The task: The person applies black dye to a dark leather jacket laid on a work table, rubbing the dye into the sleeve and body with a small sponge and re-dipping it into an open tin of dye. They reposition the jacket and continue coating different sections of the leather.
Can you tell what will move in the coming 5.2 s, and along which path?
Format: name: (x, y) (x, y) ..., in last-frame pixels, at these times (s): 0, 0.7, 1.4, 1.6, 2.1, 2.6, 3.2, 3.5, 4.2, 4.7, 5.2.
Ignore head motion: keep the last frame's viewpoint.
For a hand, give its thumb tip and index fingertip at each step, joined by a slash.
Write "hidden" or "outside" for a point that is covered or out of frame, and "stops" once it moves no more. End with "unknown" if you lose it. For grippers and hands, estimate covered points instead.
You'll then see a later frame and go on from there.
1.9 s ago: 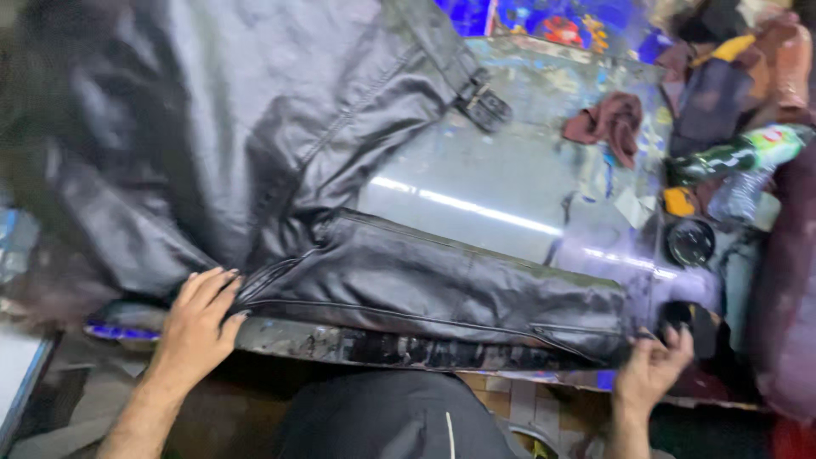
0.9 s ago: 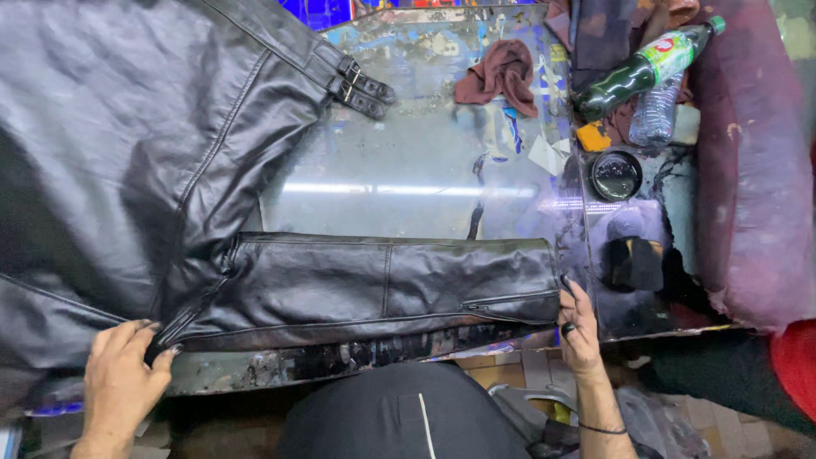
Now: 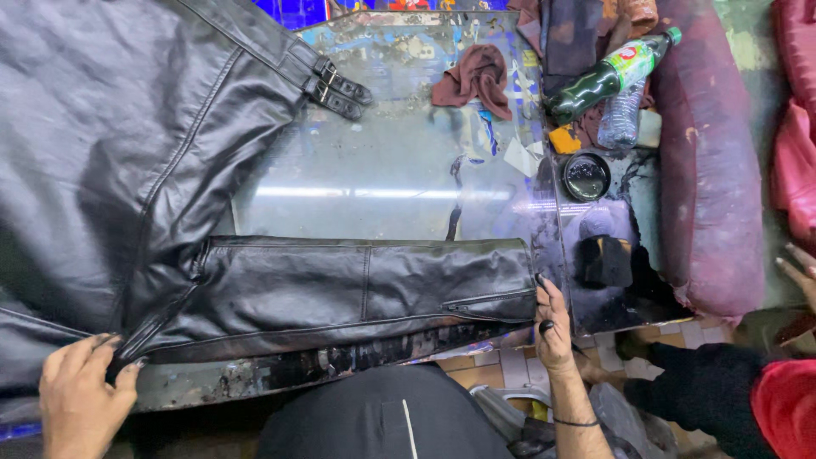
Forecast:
dark leather jacket: (134, 210) (108, 208) (92, 208) (83, 209) (36, 200) outside (61, 240) (52, 245) (58, 272) (47, 284) (110, 259)
left hand: (139, 355)/(119, 332) (137, 363)/(122, 323) (134, 358)/(120, 329) (135, 353)/(119, 326) outside outside (144, 94)/(114, 37) (132, 151)/(79, 136) (120, 136)/(92, 133) (95, 159)/(45, 135) (109, 182)/(77, 148)
right hand: (547, 322)/(541, 271) (534, 303)/(534, 266) (524, 292)/(528, 259) (523, 282)/(525, 257) (503, 206)/(512, 173) (417, 229)/(410, 206) (552, 241)/(526, 230) (544, 213)/(523, 210) (491, 226)/(540, 180) (497, 247)/(555, 192) (491, 283)/(540, 239)

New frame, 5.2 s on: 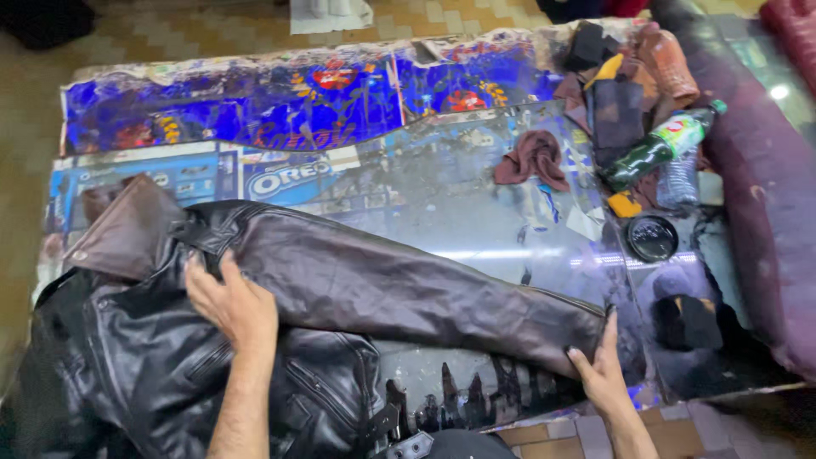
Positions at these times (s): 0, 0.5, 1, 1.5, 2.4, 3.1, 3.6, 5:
dark leather jacket: (281, 338) (268, 327) (271, 315) stops
small black-stained sponge: (687, 321) (687, 321) (687, 321) (687, 321) (687, 321) (687, 321) (696, 324) (678, 291)
left hand: (245, 269)/(228, 246) (440, 344)/(448, 291) (457, 332)/(466, 288) (449, 341)/(458, 299) (419, 309)/(425, 267) (496, 348)/(508, 302) (508, 353)/(520, 306) (502, 347)/(513, 300)
right hand: (567, 347)/(613, 302) (577, 357)/(623, 319) (466, 325)/(478, 283) (463, 327)/(470, 284) (439, 328)/(449, 279) (536, 343)/(569, 298) (671, 328)/(713, 305) (678, 307)/(673, 285)

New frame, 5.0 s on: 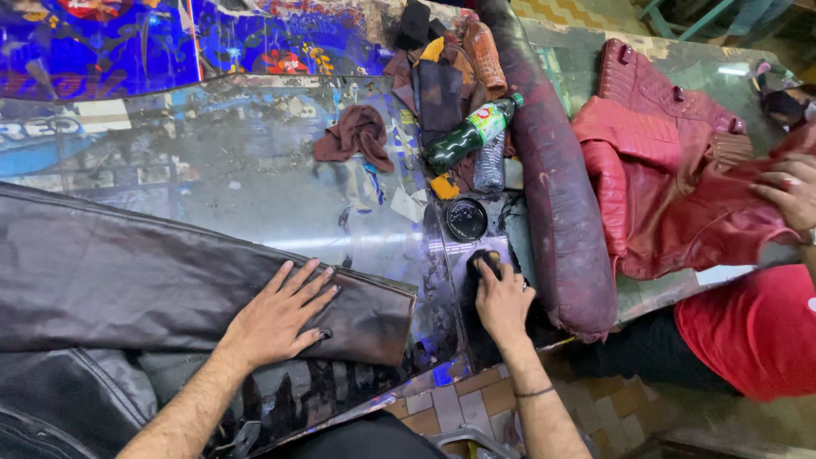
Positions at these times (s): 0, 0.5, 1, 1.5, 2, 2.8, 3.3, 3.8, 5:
small black-stained sponge: (486, 266) (488, 283) (484, 318) (429, 356) (416, 311) (404, 352) (407, 324) (420, 357) (428, 305)
left hand: (322, 336)/(335, 285) (326, 339)/(339, 291) (329, 347)/(348, 300) (345, 356)/(363, 308) (345, 358)/(361, 306) (351, 360)/(367, 308) (353, 358)/(368, 306) (324, 357)/(351, 318) (290, 345)/(310, 291)
right hand: (487, 281)/(484, 261) (484, 288)/(490, 266) (478, 325)/(484, 310) (411, 370)/(428, 361) (412, 316)/(408, 307) (402, 363)/(406, 350) (416, 335)/(412, 323) (403, 374)/(404, 359) (408, 303)/(414, 299)

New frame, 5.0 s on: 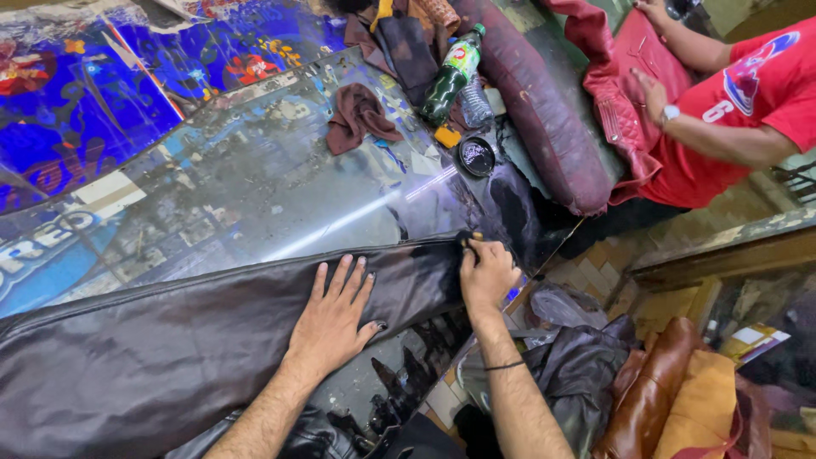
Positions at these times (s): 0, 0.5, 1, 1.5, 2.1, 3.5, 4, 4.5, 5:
small black-stained sponge: (472, 242) (388, 257) (420, 245) (415, 304) (402, 299) (434, 263) (366, 264) (365, 277) (369, 262)
left hand: (377, 327)/(369, 275) (372, 321)/(361, 278) (375, 319)/(360, 275) (374, 318)/(362, 274) (370, 322)/(359, 277) (355, 323)/(344, 272) (356, 323)/(330, 269) (350, 325)/(326, 271) (348, 326)/(322, 265)
right hand: (455, 248)/(458, 242) (401, 262)/(403, 255) (415, 259)/(413, 253) (443, 308)/(431, 303) (427, 305)/(413, 301) (426, 287)/(419, 277) (380, 286)/(369, 272) (380, 292)/(370, 280) (378, 283)/(368, 268)

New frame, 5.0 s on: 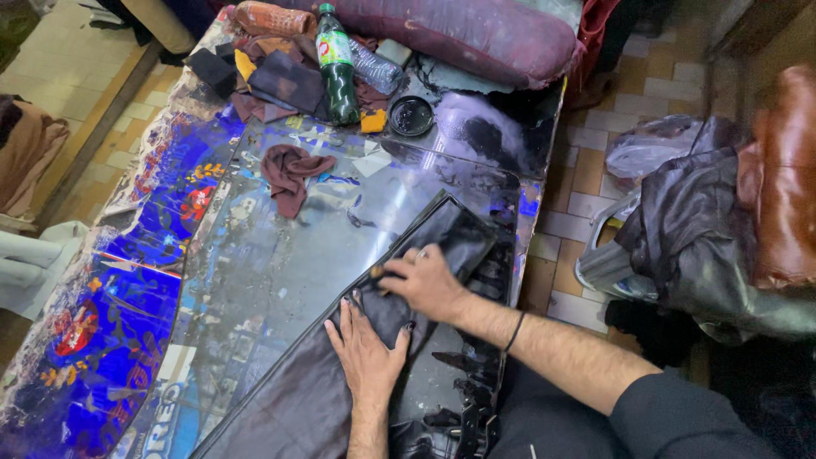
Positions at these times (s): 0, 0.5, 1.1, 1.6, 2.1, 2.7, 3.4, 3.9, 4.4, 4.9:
small black-stained sponge: (377, 275) (418, 287) (480, 248) (456, 210) (458, 199) (427, 83) (486, 135) (490, 132) (495, 231) (391, 262)
left hand: (407, 330)/(351, 300) (390, 325)/(354, 298) (393, 327)/(362, 304) (394, 326)/(362, 297) (394, 328)/(367, 298) (392, 323)/(353, 302) (393, 315)/(349, 296) (396, 315)/(354, 292) (392, 328)/(359, 295) (379, 349)/(328, 318)
right hand: (397, 286)/(379, 280) (442, 300)/(426, 296) (491, 265)/(479, 256) (471, 226)/(460, 219) (471, 213)/(459, 206) (426, 95)/(414, 86) (491, 138)/(481, 138) (491, 144)/(483, 131) (516, 220)/(492, 213) (405, 273)/(393, 257)

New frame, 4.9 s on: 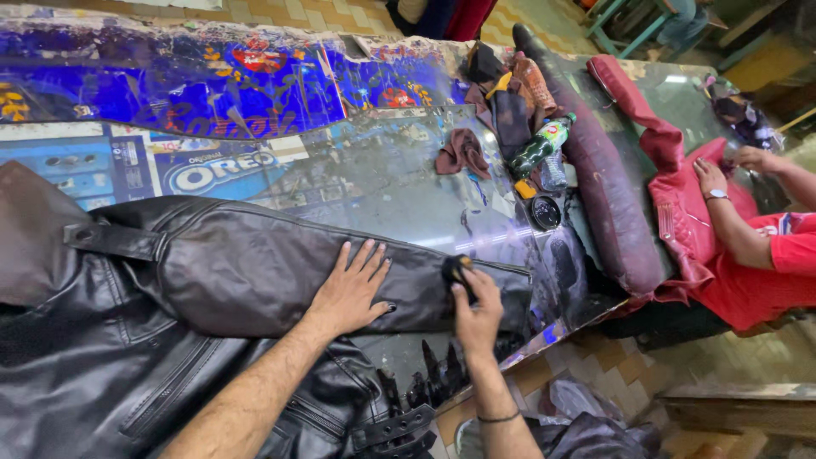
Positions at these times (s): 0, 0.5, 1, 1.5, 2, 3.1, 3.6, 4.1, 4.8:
small black-stained sponge: (458, 273) (404, 272) (429, 254) (415, 308) (444, 284) (365, 317) (407, 256) (359, 254) (345, 308)
left hand: (394, 307)/(391, 254) (374, 319)/(358, 254) (374, 321)/(359, 256) (370, 322)/(361, 258) (338, 328)/(330, 260) (336, 330)/(331, 259) (338, 332)/(330, 256) stops
right hand: (456, 289)/(464, 273) (410, 280)/(406, 271) (436, 263)/(435, 255) (444, 311)/(434, 307) (439, 303)/(434, 297) (396, 322)/(387, 316) (408, 274)/(402, 266) (381, 264)/(372, 255) (377, 306)/(365, 305)

